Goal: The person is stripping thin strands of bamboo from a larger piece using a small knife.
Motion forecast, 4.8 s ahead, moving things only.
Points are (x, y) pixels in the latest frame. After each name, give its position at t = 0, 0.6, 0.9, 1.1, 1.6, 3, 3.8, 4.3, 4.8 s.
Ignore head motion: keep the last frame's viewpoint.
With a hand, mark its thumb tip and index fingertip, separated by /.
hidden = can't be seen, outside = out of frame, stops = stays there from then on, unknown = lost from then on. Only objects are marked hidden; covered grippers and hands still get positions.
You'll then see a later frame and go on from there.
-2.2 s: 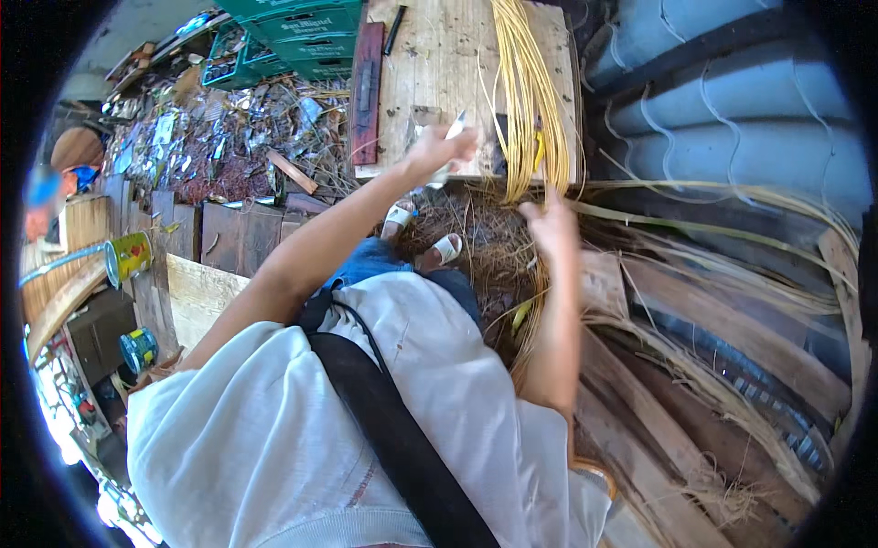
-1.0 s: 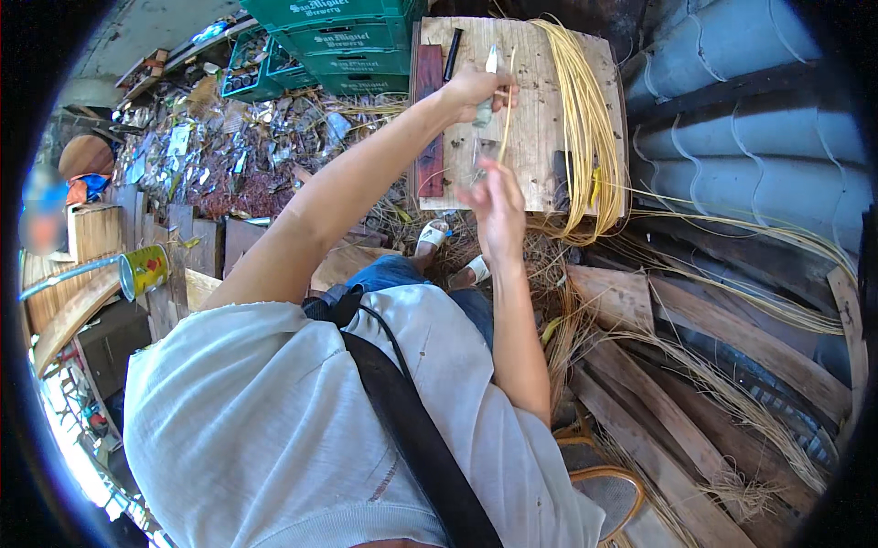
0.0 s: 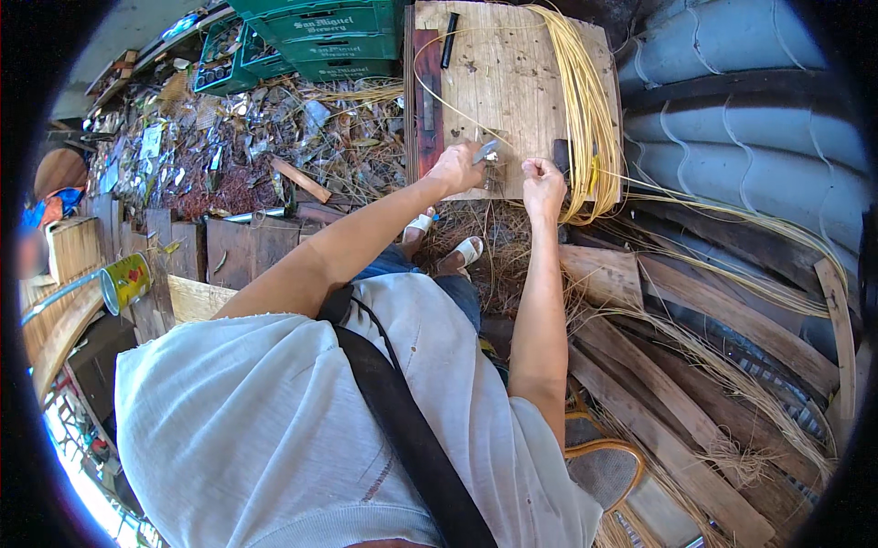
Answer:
small knife with pale handle: (481, 153) (390, 195) (419, 180) (437, 172) (475, 156) (488, 166) (483, 165) (482, 162) (483, 152)
single thin bamboo strip: (446, 104) (421, 107) (425, 98) (426, 95) (430, 97) (450, 68) (441, 67) (511, 85) (490, 129)
left hand: (487, 164)/(486, 154) (390, 215)/(386, 217) (251, 268)/(246, 253) (330, 199)/(317, 196) (478, 158)/(464, 157) (483, 178)/(479, 172) (481, 180)/(479, 174) (479, 176)/(477, 170) (476, 171)/(470, 163)
right hand: (527, 162)/(529, 162) (507, 155)/(508, 156) (500, 133)/(504, 139) (499, 146)/(504, 151) (487, 182)/(489, 188) (451, 112)/(452, 114) (440, 93)/(446, 90) (533, 163)/(534, 165) (492, 202)/(485, 204)

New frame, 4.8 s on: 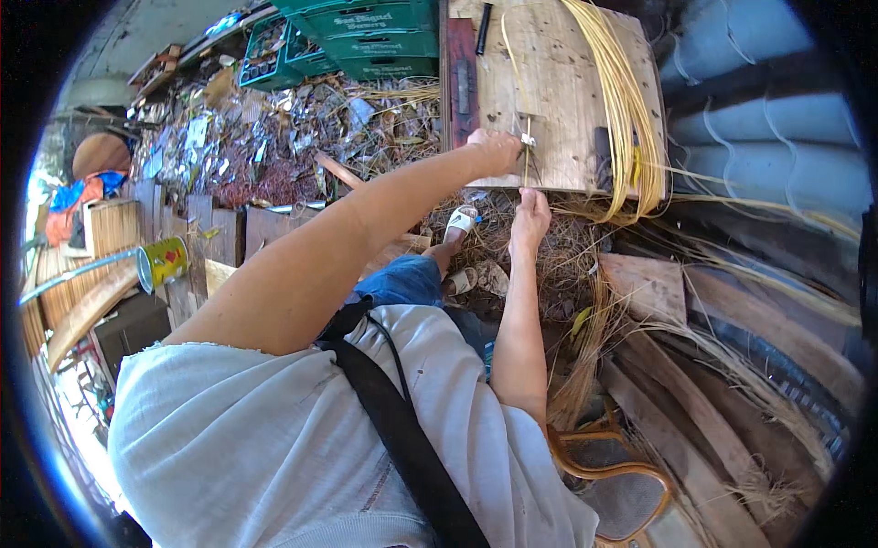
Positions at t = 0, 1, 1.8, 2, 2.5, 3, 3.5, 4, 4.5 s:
single thin bamboo strip: (525, 116) (537, 103) (545, 105) (533, 97) (531, 122) (516, 185) (520, 163) (511, 220) (524, 159)
right hand: (529, 192)/(522, 195) (549, 110)/(554, 118) (539, 98)/(539, 102) (529, 94)/(531, 98) (526, 209)/(530, 214) (497, 299)/(494, 305) (511, 195)/(529, 192) (502, 378)/(498, 363) (525, 177)/(520, 183)

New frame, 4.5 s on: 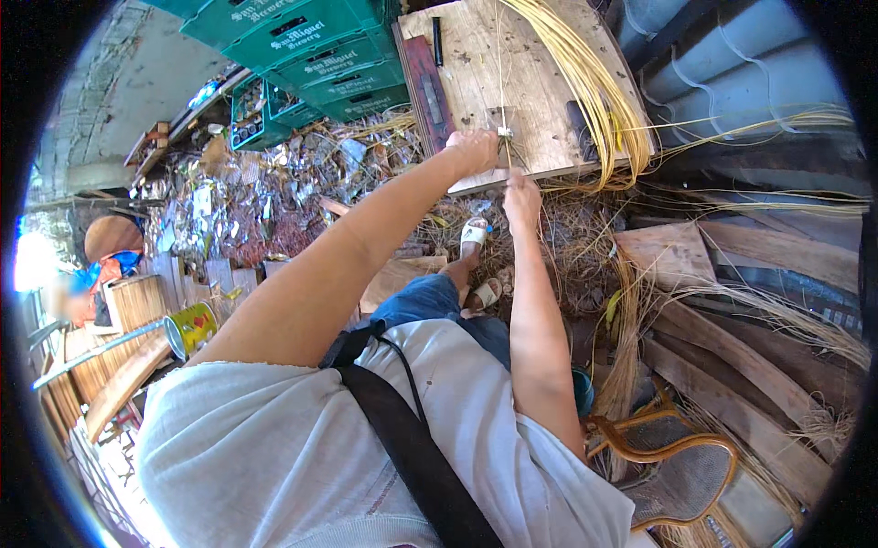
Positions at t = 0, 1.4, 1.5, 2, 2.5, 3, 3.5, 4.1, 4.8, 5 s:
small knife with pale handle: (497, 133) (443, 215) (438, 215) (474, 213) (601, 197) (581, 208) (558, 92) (506, 116) (504, 103) (441, 13)
bundle of yellow bamboo strips: (593, 82) (593, 82) (593, 82) (593, 82) (593, 82) (573, 73) (583, 68) (544, 74) (549, 76) (563, 80)
single thin bamboo strip: (508, 153) hidden (841, 383) hidden hidden hidden hidden hidden hidden hidden
left hand: (493, 149)/(485, 143) (445, 227)/(435, 220) (442, 225)/(433, 222) (485, 224)/(473, 223) (623, 196)/(602, 187) (589, 214)/(588, 214) (583, 85)/(582, 87) (531, 121)/(530, 127) (520, 100)/(523, 110) (455, 17)/(458, 30)

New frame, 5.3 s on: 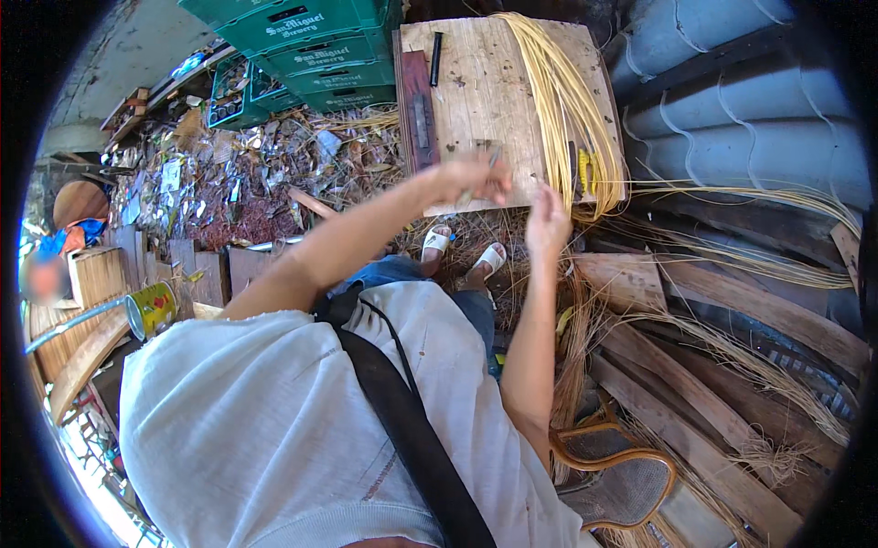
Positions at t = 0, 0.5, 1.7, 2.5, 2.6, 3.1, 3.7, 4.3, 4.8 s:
small knife with pale handle: (486, 167) (478, 145) (469, 194) (442, 197) (441, 198) (461, 159) (478, 143) (480, 111) (474, 170)
single thin bamboo strip: hidden hidden (465, 125) (477, 135) (478, 134) (481, 144) (485, 152) (488, 148) (489, 175)
left hand: (507, 169)/(506, 180) (498, 146)/(502, 149) (469, 203)/(456, 203) (447, 204)/(439, 201) (447, 206)/(439, 203) (471, 164)/(457, 169) (491, 147)/(493, 143) (495, 125)/(485, 119) (475, 173)/(465, 172)
right hand: (541, 193)/(546, 185) (513, 156)/(502, 155) (493, 154)/(497, 159) (488, 168)/(497, 173) (488, 169)/(496, 174) (490, 195)/(506, 189) (508, 194)/(511, 196) (493, 186)/(494, 190) (489, 194)/(490, 200)

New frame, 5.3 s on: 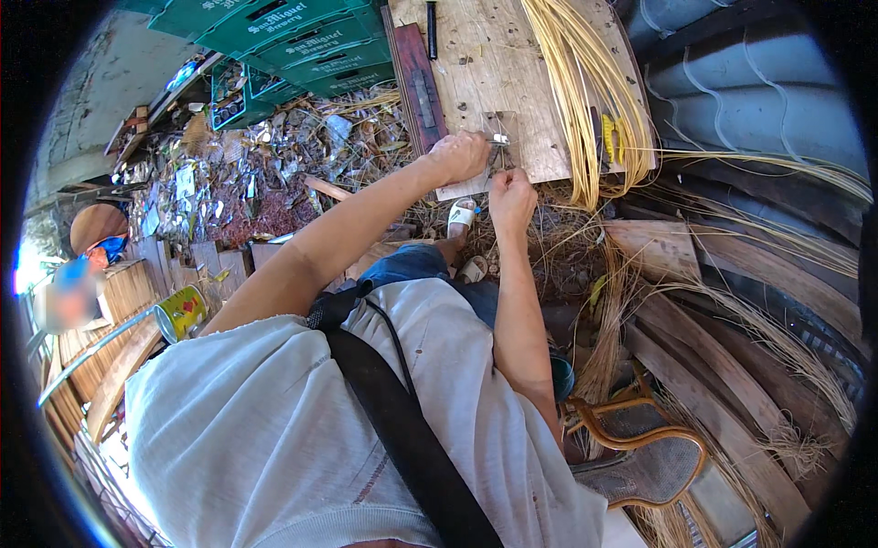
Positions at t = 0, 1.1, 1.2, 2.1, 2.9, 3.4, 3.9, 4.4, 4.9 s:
small knife with pale handle: (487, 141) (494, 133) (494, 134) (495, 133) (496, 132) (497, 133) (476, 131) (429, 167) (631, 199)
single thin bamboo strip: (501, 148) (503, 114) (503, 114) (505, 143) (506, 146) (667, 293) (739, 400) (785, 389) (842, 224)
left hand: (489, 149)/(473, 148) (490, 150)/(482, 141) (487, 148)/(481, 140) (491, 155)/(483, 142) (490, 147)/(485, 141) (492, 147)/(486, 142) (463, 133)/(457, 132) (433, 165)/(423, 170) (647, 224)/(632, 223)
right hand: (504, 172)/(506, 177) (504, 184)/(501, 187) (500, 176)/(496, 181) (507, 202)/(505, 205) (496, 184)/(494, 183) (520, 459)/(522, 458) (731, 486)/(725, 481) unknown

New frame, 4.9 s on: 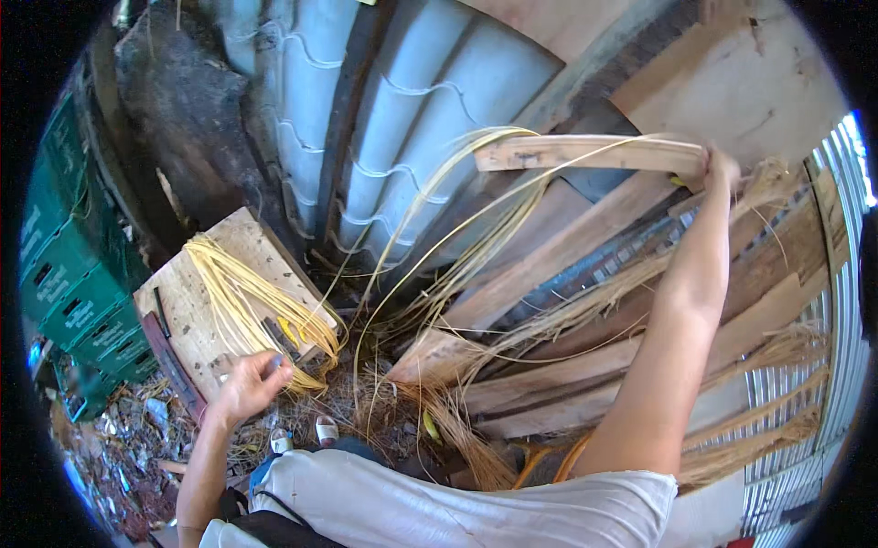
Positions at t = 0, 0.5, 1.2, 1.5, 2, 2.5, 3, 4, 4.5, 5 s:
small knife with pale handle: (272, 366) (216, 335) (211, 299) (209, 285) (237, 302) (118, 238) (180, 302) (155, 298) (159, 325) (157, 353)
bundle of yellow bamboo strips: (247, 304) (247, 304) (232, 314) (266, 288) (277, 288) (190, 219) (229, 303) (243, 319) (225, 312) (225, 312)
single thin bamboo strip: hidden hidden hidden hidden hidden hidden hidden (179, 297) (168, 319) (167, 359)
left hand: (291, 372)/(288, 378) (225, 334)/(229, 346) (220, 298)/(240, 306) (227, 270)/(229, 279) (247, 277)/(251, 287) (115, 180)/(122, 190) (190, 277)/(202, 288) (162, 290)/(166, 286) (163, 295)/(169, 296) (158, 323)/(163, 324)
right hand: (711, 139)/(710, 148) (547, 308)/(539, 306) (283, 397)/(288, 386) (316, 339)/(319, 319) (351, 334)/(352, 326) (190, 243)/(193, 232) (289, 367)/(291, 354) (310, 391)/(318, 382) (235, 360)/(240, 355) (241, 372)/(246, 368)

